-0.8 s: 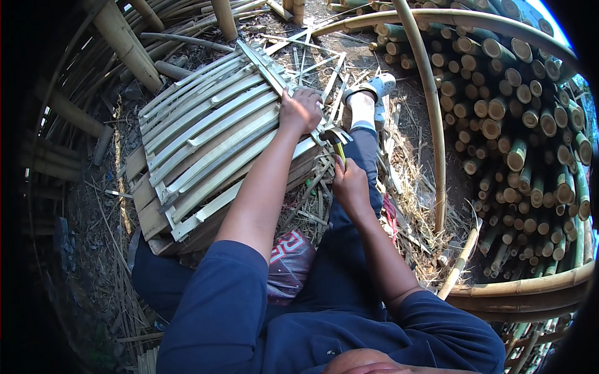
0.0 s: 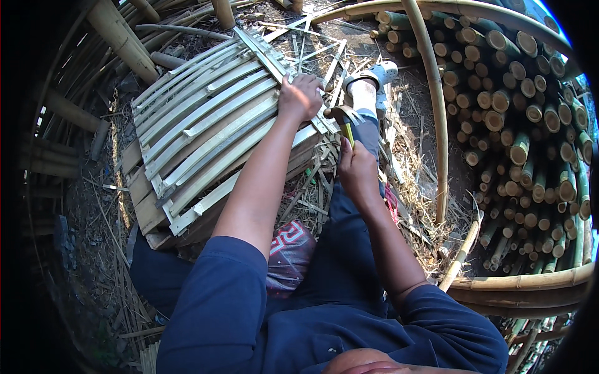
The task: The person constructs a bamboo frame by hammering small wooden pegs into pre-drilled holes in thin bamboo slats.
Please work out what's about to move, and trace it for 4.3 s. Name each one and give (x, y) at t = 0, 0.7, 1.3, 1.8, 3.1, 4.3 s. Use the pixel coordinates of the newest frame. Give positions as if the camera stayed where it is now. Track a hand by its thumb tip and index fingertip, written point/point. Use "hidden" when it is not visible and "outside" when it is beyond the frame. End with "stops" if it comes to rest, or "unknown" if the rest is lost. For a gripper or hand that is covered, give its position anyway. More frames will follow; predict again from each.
claw hammer with yellow handle: (347, 127) (384, 126) (343, 129) stops
right hand: (343, 141)/(345, 155) (357, 138)/(354, 150) (340, 143)/(341, 154) (341, 144)/(342, 155) (338, 142)/(340, 157) (338, 139)/(341, 154)

